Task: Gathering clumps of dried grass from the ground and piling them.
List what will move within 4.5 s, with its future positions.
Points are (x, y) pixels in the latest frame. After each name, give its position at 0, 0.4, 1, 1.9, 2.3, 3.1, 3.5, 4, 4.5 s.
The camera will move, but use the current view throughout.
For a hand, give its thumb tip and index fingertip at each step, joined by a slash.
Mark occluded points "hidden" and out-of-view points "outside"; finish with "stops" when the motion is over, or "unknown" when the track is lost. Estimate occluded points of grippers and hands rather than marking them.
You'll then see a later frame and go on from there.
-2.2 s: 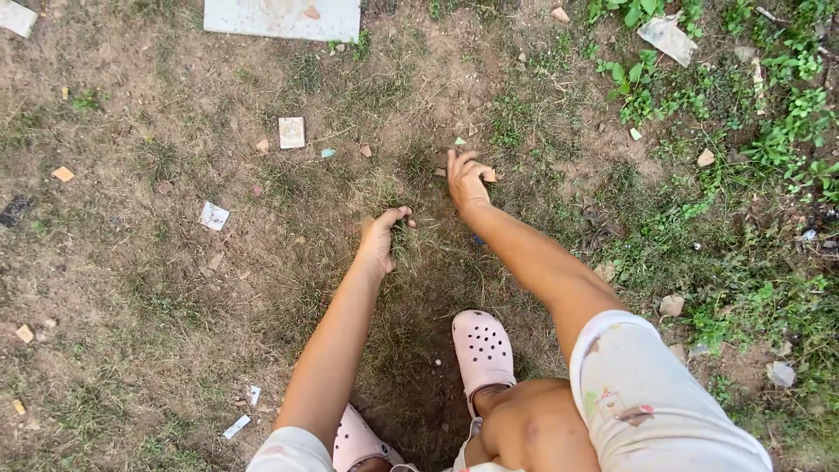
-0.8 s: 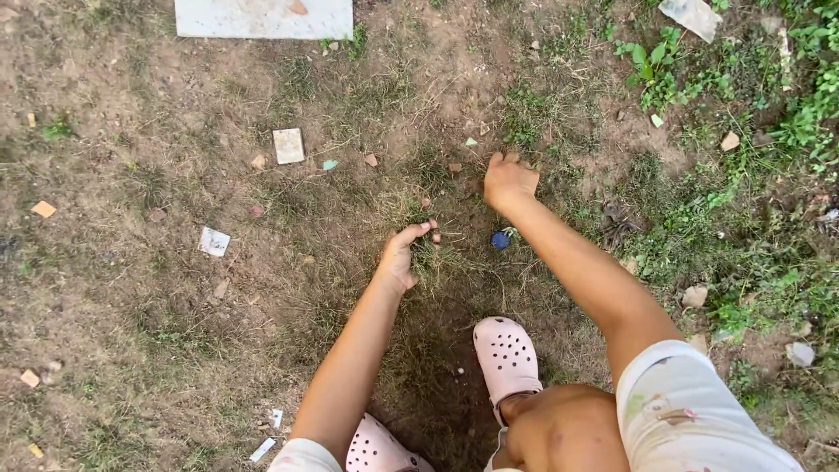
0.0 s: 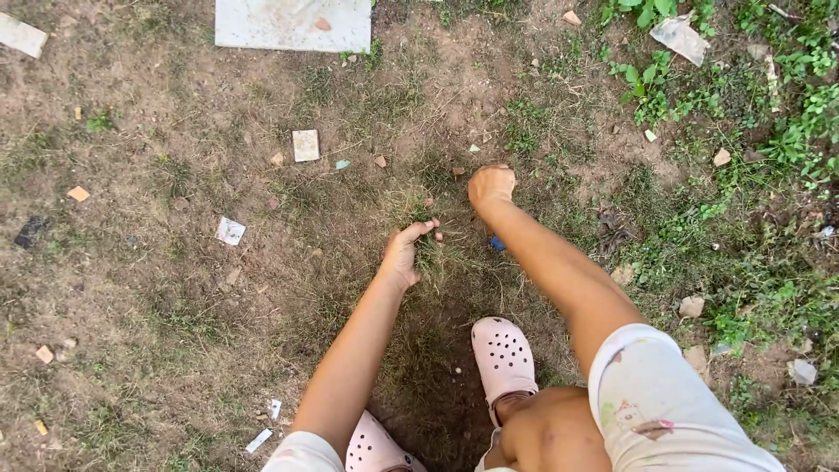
bundle of dried grass: (422, 236) (421, 238) (444, 228) (460, 181) (464, 134) (470, 144) (449, 145) (451, 147) (465, 132)
left hand: (431, 222)/(436, 223) (432, 225)/(437, 224) (458, 221)/(453, 220) (477, 180)/(469, 179) (484, 145)/(441, 136) (487, 141)/(491, 151) (468, 134)/(472, 143) (467, 134)/(470, 144) (483, 120)/(484, 129)
right hand: (483, 183)/(497, 169) (477, 177)/(494, 187) (487, 197)/(486, 189) (525, 166)/(523, 165) (504, 133)/(500, 107) (550, 173)/(557, 176) (509, 179)/(520, 164) (499, 170)/(499, 177) (541, 147)/(533, 142)

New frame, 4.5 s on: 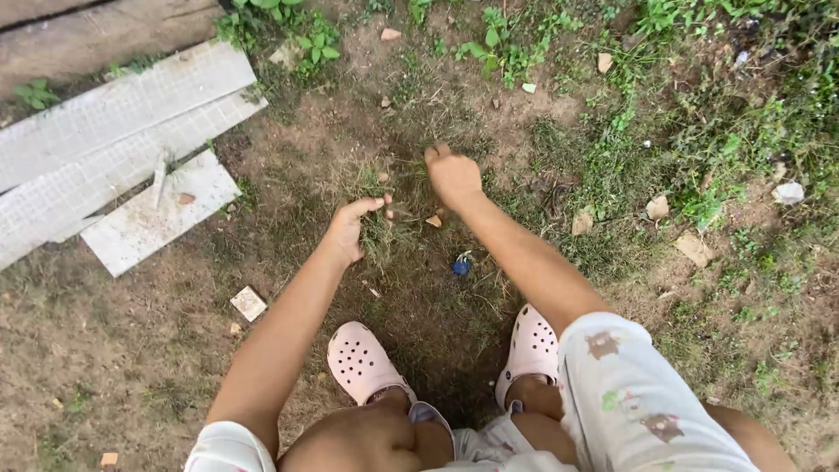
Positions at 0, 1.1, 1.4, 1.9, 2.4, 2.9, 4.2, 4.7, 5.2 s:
bundle of dried grass: (374, 218) (381, 230) (395, 231) (402, 237) (417, 229) (393, 214) (202, 255) (154, 351) (208, 341)
left hand: (381, 200)/(388, 201) (392, 228)/(401, 227) (409, 227)/(417, 229) (413, 234)/(420, 238) (430, 227)/(438, 231) (401, 201)/(406, 202) (186, 247)/(188, 245) (140, 342)/(152, 331) (191, 333)/(205, 321)
right hand: (449, 166)/(440, 162) (442, 242)/(434, 234) (452, 229)/(457, 208) (440, 251)/(436, 246) (501, 222)/(509, 198) (414, 223)/(410, 224) (336, 226)/(335, 228) (253, 264)/(227, 265) (237, 261)/(235, 261)

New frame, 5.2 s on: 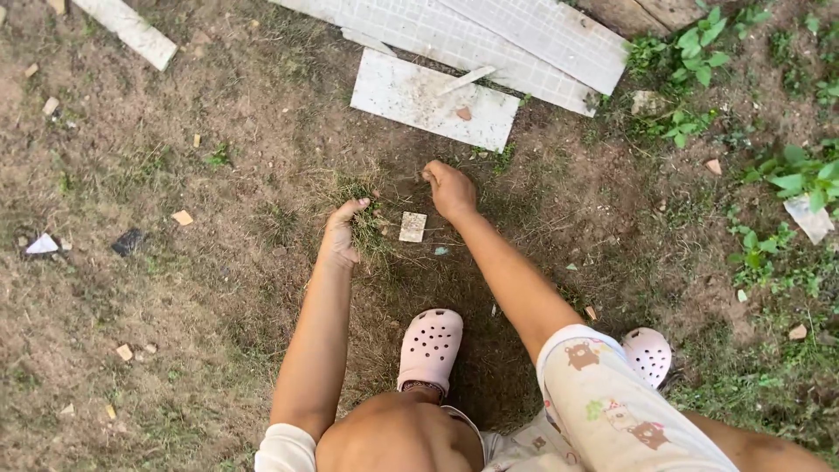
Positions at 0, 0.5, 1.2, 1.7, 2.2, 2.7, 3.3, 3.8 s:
bundle of dried grass: (363, 216) (412, 204) (441, 203) (441, 206) (459, 204) (475, 203) (552, 209) (598, 161)
left hand: (363, 199)/(372, 198) (415, 191)/(423, 188) (448, 188)/(430, 180) (451, 192)/(441, 186) (468, 191)/(467, 194) (487, 194)/(477, 192) (583, 213)/(526, 182) (627, 154)/(551, 148)
right hand: (429, 177)/(427, 174) (502, 171)/(516, 157) (540, 182)/(530, 175) (525, 160)/(563, 135) (546, 155)/(548, 150) (605, 179)/(617, 169) (642, 191)/(642, 186) (666, 168)/(659, 153)

